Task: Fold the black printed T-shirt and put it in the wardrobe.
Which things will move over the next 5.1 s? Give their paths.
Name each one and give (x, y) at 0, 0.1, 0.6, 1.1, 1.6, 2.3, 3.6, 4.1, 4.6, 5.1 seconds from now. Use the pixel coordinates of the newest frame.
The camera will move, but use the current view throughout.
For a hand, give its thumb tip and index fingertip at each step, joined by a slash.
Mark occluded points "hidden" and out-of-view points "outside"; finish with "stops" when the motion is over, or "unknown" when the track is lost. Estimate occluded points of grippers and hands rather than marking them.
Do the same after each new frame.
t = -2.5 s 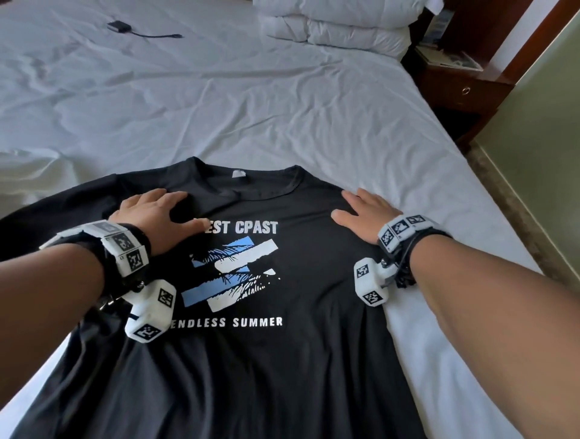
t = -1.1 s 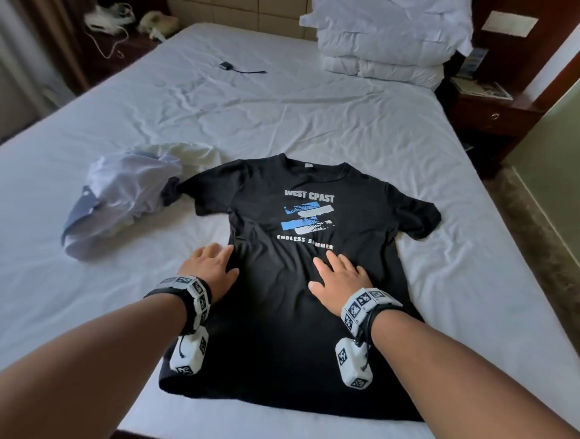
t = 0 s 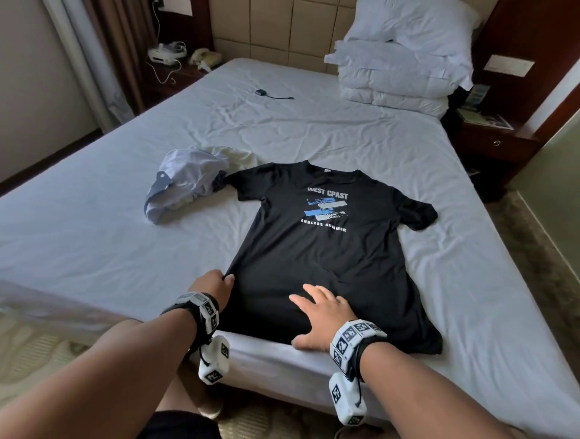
black printed T-shirt: (317, 256) (319, 255) (316, 252) (318, 251) (320, 249) (319, 259) (316, 248) (316, 248) (322, 232) (316, 239)
left hand: (230, 275)/(221, 288) (228, 277)/(219, 286) (240, 293)/(225, 284) (228, 306)/(227, 300) (217, 297)/(213, 305) (191, 298)/(188, 305) (350, 244)/(352, 242) (401, 239)/(402, 236) (426, 235)/(416, 227) (414, 215)/(413, 218)
right hand: (296, 342)/(293, 293) (303, 343)/(302, 295) (405, 335)/(411, 325) (422, 375)/(418, 332) (453, 350)/(442, 330) (467, 401)/(455, 392) (408, 268)/(410, 275) (431, 218)/(434, 216) (425, 209)/(425, 210) (425, 193)/(430, 197)

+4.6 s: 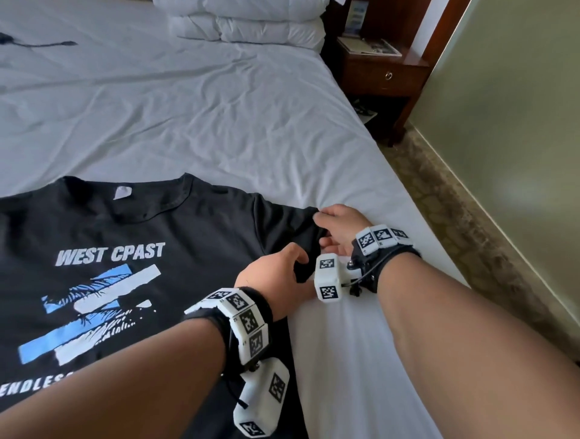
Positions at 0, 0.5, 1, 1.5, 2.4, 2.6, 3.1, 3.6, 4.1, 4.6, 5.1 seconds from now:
black printed T-shirt: (136, 317) (121, 343) (126, 340) (161, 353) (161, 353) (152, 356) (126, 374) (125, 371) (147, 361) (135, 377) (128, 373)
left hand: (322, 279)/(305, 263) (291, 251)/(291, 257) (210, 280)/(221, 284) (56, 337)/(65, 334) outside outside outside outside outside outside outside
right hand: (315, 214)/(317, 213) (304, 193)/(316, 200) (246, 226)/(242, 217) (193, 319)/(186, 293) outside outside outside outside outside/(8, 257) outside (66, 276)/(96, 239)

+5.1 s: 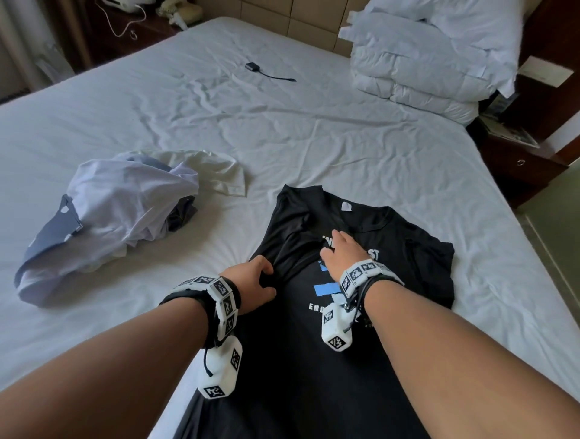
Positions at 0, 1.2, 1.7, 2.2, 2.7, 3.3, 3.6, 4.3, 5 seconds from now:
black printed T-shirt: (317, 326) (335, 364) (335, 364) (344, 385) (355, 412) (361, 416) (367, 407) (377, 362) (366, 286)
left hand: (274, 289)/(269, 269) outside/(266, 373) outside/(215, 427) outside outside outside (176, 432)/outside (207, 308)/(213, 322) (255, 200)/(258, 216)
right hand: (327, 249)/(335, 231) outside/(397, 411) outside outside outside outside outside outside/(569, 393) (511, 267)/(496, 284)

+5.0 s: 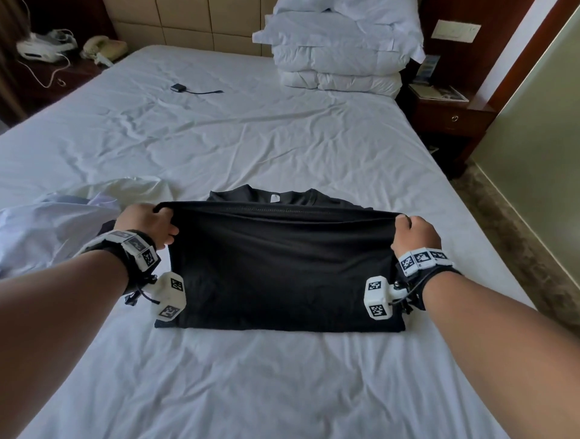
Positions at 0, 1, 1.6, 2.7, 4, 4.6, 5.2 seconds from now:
black printed T-shirt: (283, 262) (277, 248) (281, 238) (275, 244) (216, 240) (221, 237) (222, 246)
left hand: (165, 211)/(173, 224) (205, 200)/(195, 195) (328, 271)/(325, 270) (371, 284)/(358, 286) (186, 266)/(179, 278) (177, 260)/(170, 276) (177, 283)/(169, 290)
right hand: (405, 216)/(401, 234) (371, 192)/(372, 210) (371, 237)/(367, 244) (351, 208)/(362, 222) (230, 168)/(239, 178) (258, 240)/(275, 230) (258, 292)/(259, 280)

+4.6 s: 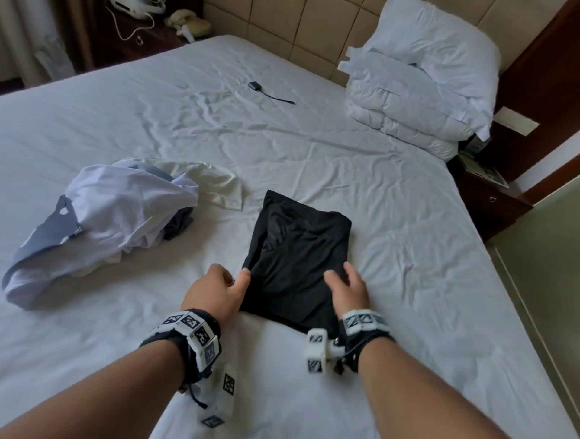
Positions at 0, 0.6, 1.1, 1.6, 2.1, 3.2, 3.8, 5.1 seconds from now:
black printed T-shirt: (296, 261) (297, 272) (299, 274) (304, 264) (312, 285) (302, 258) (305, 252) (305, 258)
left hand: (246, 270)/(230, 283) (236, 293)/(225, 299) (240, 298)/(251, 290) (239, 288)/(251, 282) (264, 289)/(264, 285) (280, 220)/(266, 222) (305, 254)/(304, 233) (285, 237)/(256, 239)
right hand: (326, 273)/(338, 266) (320, 332)/(321, 318) (332, 353)/(317, 317) (339, 321)/(335, 318) (364, 305)/(361, 308) (348, 251)/(352, 272) (306, 261)/(306, 243) (335, 263)/(348, 274)

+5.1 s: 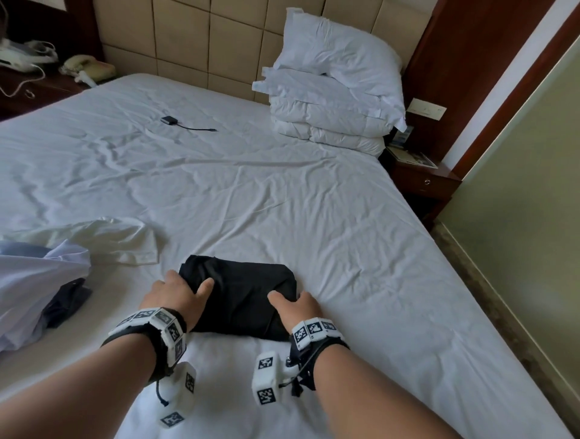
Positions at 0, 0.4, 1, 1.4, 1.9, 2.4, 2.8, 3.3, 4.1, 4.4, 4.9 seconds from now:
black printed T-shirt: (239, 297) (239, 299) (241, 368) (276, 358) (470, 264) outside outside hidden hidden hidden hidden
left hand: (210, 280)/(178, 290) (204, 294)/(189, 311) (197, 366)/(180, 388) (209, 339)/(194, 363) (337, 165)/(292, 245) outside unknown
right hand: (271, 295)/(292, 300) (280, 294)/(286, 318) (297, 367)/(298, 382) (366, 343)/(366, 368) outside outside outside unknown

